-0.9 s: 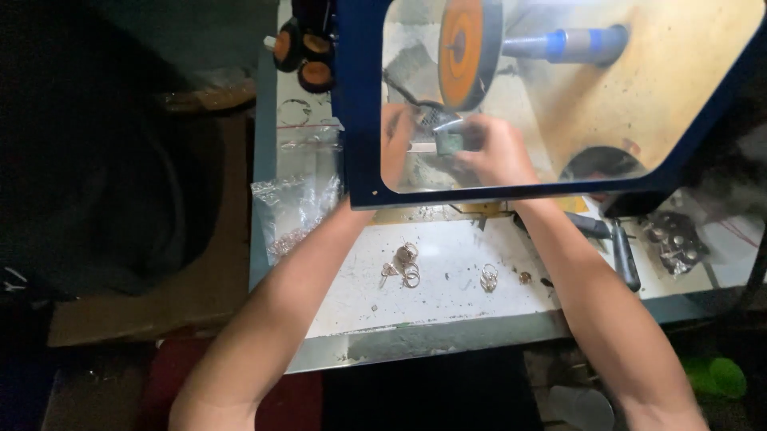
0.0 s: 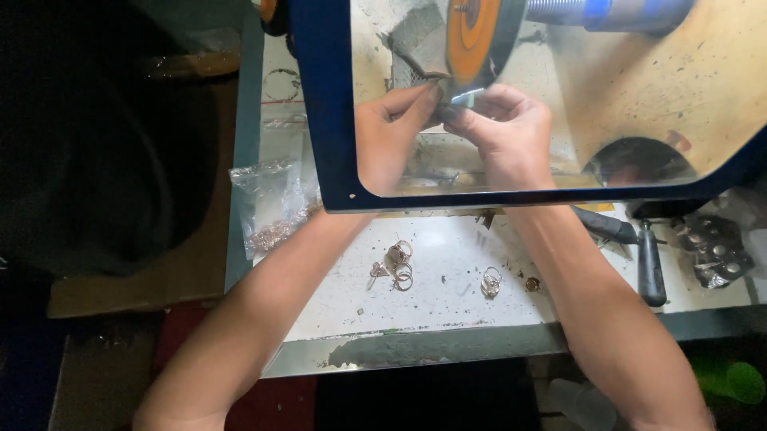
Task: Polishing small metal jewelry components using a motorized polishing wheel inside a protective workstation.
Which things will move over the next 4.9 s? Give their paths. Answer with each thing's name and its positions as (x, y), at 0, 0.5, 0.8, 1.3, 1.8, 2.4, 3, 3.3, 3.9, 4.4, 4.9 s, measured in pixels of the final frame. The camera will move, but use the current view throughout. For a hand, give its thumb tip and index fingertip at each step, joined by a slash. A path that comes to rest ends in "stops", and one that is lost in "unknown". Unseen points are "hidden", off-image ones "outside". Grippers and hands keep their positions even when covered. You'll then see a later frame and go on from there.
green polishing compound block: (458, 105) (452, 143) stops
small metal ring: (490, 285) (490, 285) (493, 283) (465, 152) (441, 110) (450, 98) (448, 91) (454, 104) (450, 92) (454, 101) (453, 100)
left hand: (451, 89)/(449, 78) (446, 126)/(456, 121) (495, 287)/(500, 278) (461, 146)/(466, 143) (437, 98)/(435, 94) (457, 85)/(452, 80) (453, 88)/(445, 72) (452, 116)/(454, 90) (455, 98)/(450, 81) (453, 106)/(450, 92) (452, 89)/(449, 79)
right hand: (441, 108)/(457, 99) (458, 144)/(469, 129) (464, 125)/(474, 130) (468, 114)/(456, 111) (446, 105)/(441, 108) (465, 97)/(461, 105) (457, 92)/(445, 109) (467, 103)/(457, 112) (454, 101)/(447, 112) (456, 112)/(449, 118) (465, 97)/(450, 100)

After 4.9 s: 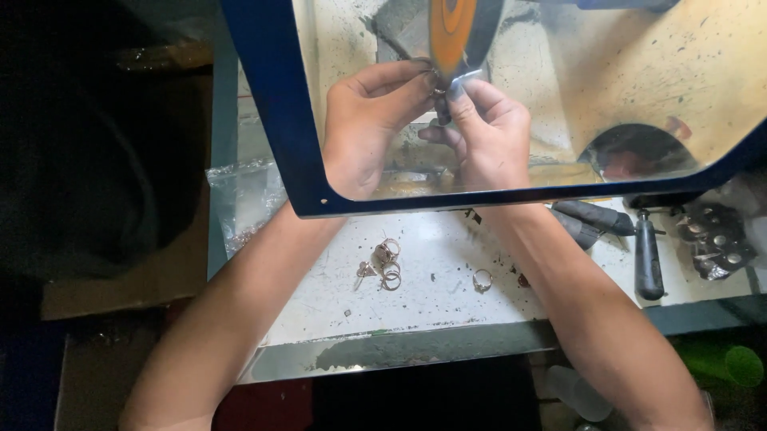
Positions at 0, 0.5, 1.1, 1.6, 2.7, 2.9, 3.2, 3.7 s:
left hand: (434, 80)/(432, 68) (441, 86)/(442, 72) (439, 96)/(437, 73) (438, 87)/(442, 79) (428, 86)/(433, 65) stops
right hand: (450, 87)/(435, 90) (447, 99)/(448, 94) (445, 105)/(444, 91) (456, 91)/(439, 89) (440, 101)/(436, 88) (439, 102)/(441, 94) (444, 92)/(438, 88) (439, 96)/(436, 91)

